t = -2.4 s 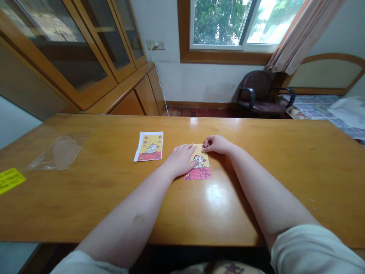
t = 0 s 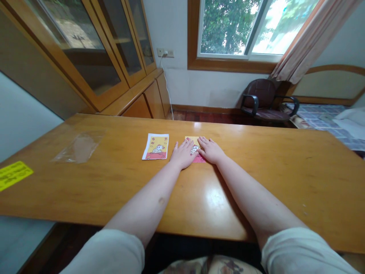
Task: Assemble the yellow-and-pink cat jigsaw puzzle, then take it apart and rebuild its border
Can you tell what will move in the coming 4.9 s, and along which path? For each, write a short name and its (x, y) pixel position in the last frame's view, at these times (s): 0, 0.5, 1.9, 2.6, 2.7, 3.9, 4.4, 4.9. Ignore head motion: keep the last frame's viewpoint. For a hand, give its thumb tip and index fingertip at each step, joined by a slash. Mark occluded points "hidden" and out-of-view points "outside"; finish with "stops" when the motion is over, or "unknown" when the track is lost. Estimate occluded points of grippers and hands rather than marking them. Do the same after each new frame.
yellow-and-pink cat jigsaw puzzle: (196, 150) (196, 150) (196, 150) (196, 150) (196, 150) (198, 156) (196, 156) (195, 158)
left hand: (198, 152)/(194, 141) (187, 156)/(183, 141) (192, 179)/(181, 159) (188, 173)/(180, 159) (186, 164)/(179, 154) (189, 145)/(187, 135) (188, 142)/(190, 138) (194, 149)/(194, 144)
right hand: (196, 150)/(197, 139) (206, 159)/(211, 142) unknown

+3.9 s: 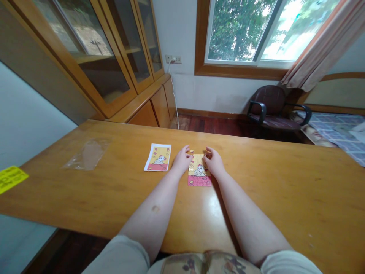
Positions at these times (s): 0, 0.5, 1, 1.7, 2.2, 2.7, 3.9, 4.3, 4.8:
left hand: (191, 156)/(190, 146) (190, 154)/(193, 149) (196, 161)/(196, 155) (196, 156)/(198, 155) (197, 156)/(197, 155) (196, 155)/(197, 154) (196, 155)/(197, 153) (199, 156)/(201, 155) (195, 156)/(199, 153)
right hand: (204, 157)/(205, 147) (208, 154)/(205, 151) (203, 156)/(201, 158) (200, 156)/(199, 157) (201, 156)/(200, 159) (202, 155)/(202, 158) (201, 155)/(201, 152) (201, 154)/(201, 155) (200, 154)/(201, 156)

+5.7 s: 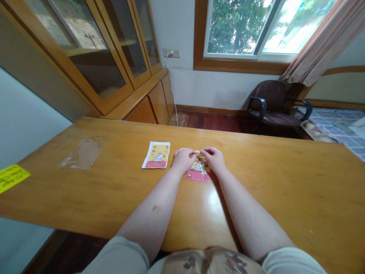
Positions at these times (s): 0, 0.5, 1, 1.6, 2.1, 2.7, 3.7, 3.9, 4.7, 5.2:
left hand: (196, 154)/(197, 154) (199, 155)/(197, 160) (195, 152)/(195, 156) (191, 154)/(194, 150) (191, 157)/(192, 151) (201, 166)/(203, 162) (199, 157)/(201, 157) (199, 156)/(201, 152) stops
right hand: (201, 151)/(201, 152) (200, 152)/(200, 154) (204, 152)/(203, 151) (203, 153)/(201, 153) (204, 153)/(202, 157) (208, 148)/(204, 156) (203, 151)/(202, 158) stops

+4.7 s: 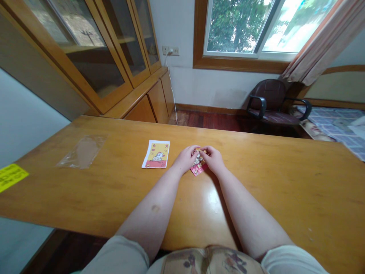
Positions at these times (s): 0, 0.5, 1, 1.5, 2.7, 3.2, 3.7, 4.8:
left hand: (197, 153)/(200, 148) (199, 153)/(200, 151) (198, 152)/(198, 148) (196, 151)/(198, 148) (190, 154)/(192, 152) (191, 153)/(194, 147) (189, 151)/(192, 145) (185, 147)/(188, 145)
right hand: (201, 152)/(200, 151) (202, 151)/(203, 149) (202, 149)/(203, 150) (202, 149)/(202, 150) (198, 156)/(198, 148) (197, 158)/(195, 149) (203, 152)/(202, 151) (191, 168)/(191, 161)

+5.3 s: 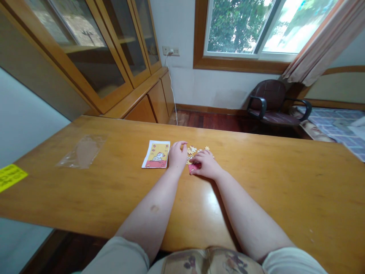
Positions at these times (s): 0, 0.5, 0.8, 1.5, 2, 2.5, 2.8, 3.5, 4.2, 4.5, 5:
yellow-and-pink cat jigsaw puzzle: (194, 159) (196, 160) (201, 162) (201, 162) (201, 163) (202, 162) (202, 161) (202, 158) (199, 159) stops
left hand: (184, 145)/(187, 144) (190, 147)/(193, 146) (201, 154)/(201, 149) (197, 151)/(198, 148) (198, 152)/(199, 150) (203, 161)/(203, 154) (208, 176)/(207, 167) (202, 158)/(203, 160) (198, 151)/(199, 148) stops
right hand: (190, 176)/(190, 164) (195, 162)/(194, 158) (201, 151)/(204, 147) (201, 151)/(202, 149) (201, 151)/(202, 148) (205, 149)/(205, 148) (209, 147)/(208, 146) (207, 147)/(206, 146) (202, 150)/(202, 152) (201, 150)/(201, 155) (199, 152)/(198, 151)

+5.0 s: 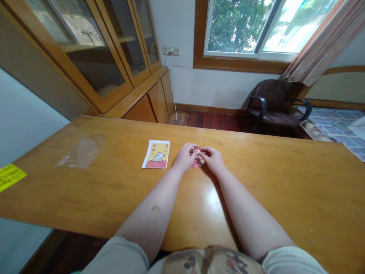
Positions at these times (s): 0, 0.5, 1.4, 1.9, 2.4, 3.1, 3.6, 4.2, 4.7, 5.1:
left hand: (196, 150)/(199, 148) (199, 159)/(201, 159) (193, 165)/(195, 165) (195, 165)/(197, 166) (193, 163)/(193, 162) (194, 156)/(199, 156) (204, 161)/(206, 152) (208, 172)/(209, 168) (199, 152)/(199, 149) (200, 152)/(201, 149)
right hand: (200, 152)/(198, 151) (205, 151)/(204, 151) (201, 160)/(203, 159) (203, 153)/(203, 154) (209, 147)/(208, 152) (211, 145)/(210, 151) (211, 145)/(209, 151) (213, 144)/(211, 150) (201, 152)/(201, 154) (202, 150)/(202, 154)

